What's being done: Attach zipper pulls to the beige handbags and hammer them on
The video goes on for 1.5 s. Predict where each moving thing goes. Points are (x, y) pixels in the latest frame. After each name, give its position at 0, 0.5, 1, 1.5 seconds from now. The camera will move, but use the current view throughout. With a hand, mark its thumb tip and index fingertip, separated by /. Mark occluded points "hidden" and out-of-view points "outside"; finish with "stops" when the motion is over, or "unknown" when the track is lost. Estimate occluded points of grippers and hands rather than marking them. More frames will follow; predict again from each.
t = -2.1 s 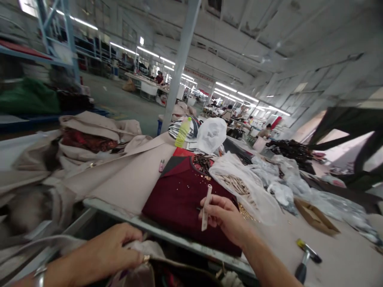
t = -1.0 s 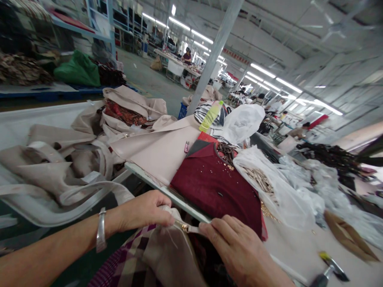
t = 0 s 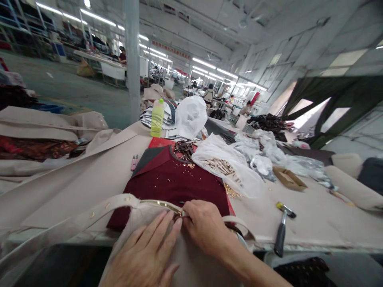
beige handbag with gold zipper: (183, 255) (186, 232) (188, 235) (184, 246)
beige zipper pull strip: (185, 214) (193, 197) stops
yellow-tipped hammer with black handle: (282, 225) (282, 225) (288, 225) (253, 207)
left hand: (169, 255)/(180, 224) (178, 232)/(183, 207) (178, 229)/(186, 204) (182, 226)/(184, 200)
right hand: (185, 217)/(185, 220) (230, 200)/(227, 198) (286, 236)/(286, 238) (259, 230)/(256, 214)

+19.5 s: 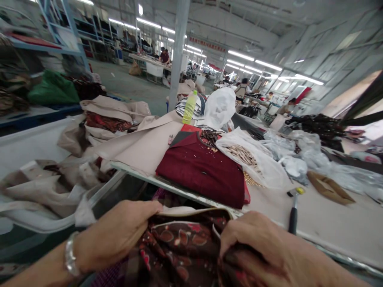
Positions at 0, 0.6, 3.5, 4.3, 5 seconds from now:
beige handbag with patterned lining: (183, 249) (171, 234) (177, 222) (161, 228) (164, 219)
beige zipper pull strip: hidden hidden (201, 177) (155, 195) (202, 211)
left hand: (154, 215)/(158, 224) (159, 199)/(162, 207) (149, 196)/(136, 206) (145, 199)/(138, 209) unknown
right hand: (226, 248)/(219, 260) (196, 245)/(185, 226) (199, 178)/(198, 186) (156, 200)/(145, 197) (195, 220)/(199, 215)

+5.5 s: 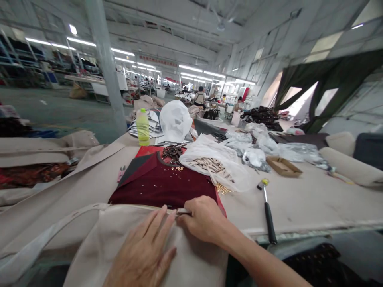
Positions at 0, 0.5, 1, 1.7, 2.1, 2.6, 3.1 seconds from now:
yellow-tipped hammer with black handle: (267, 209) (267, 209) (276, 204) (206, 220) (215, 204) (228, 212) (271, 207)
beige handbag with patterned lining: (153, 247) (168, 239) (162, 247) (149, 258) (150, 259) (154, 256) (157, 259)
beige zipper pull strip: (184, 211) (193, 209) stops
left hand: (173, 248)/(175, 219) (178, 234)/(185, 214) (177, 234)/(182, 212) (182, 236)/(184, 219) (180, 236)/(182, 224) (179, 237)/(181, 226) (170, 236)/(163, 210)
right hand: (180, 218)/(187, 220) (231, 207)/(227, 203) (274, 215)/(277, 212) (215, 240)/(205, 219) (222, 228)/(212, 201) (231, 227)/(230, 210) (263, 217)/(275, 210)

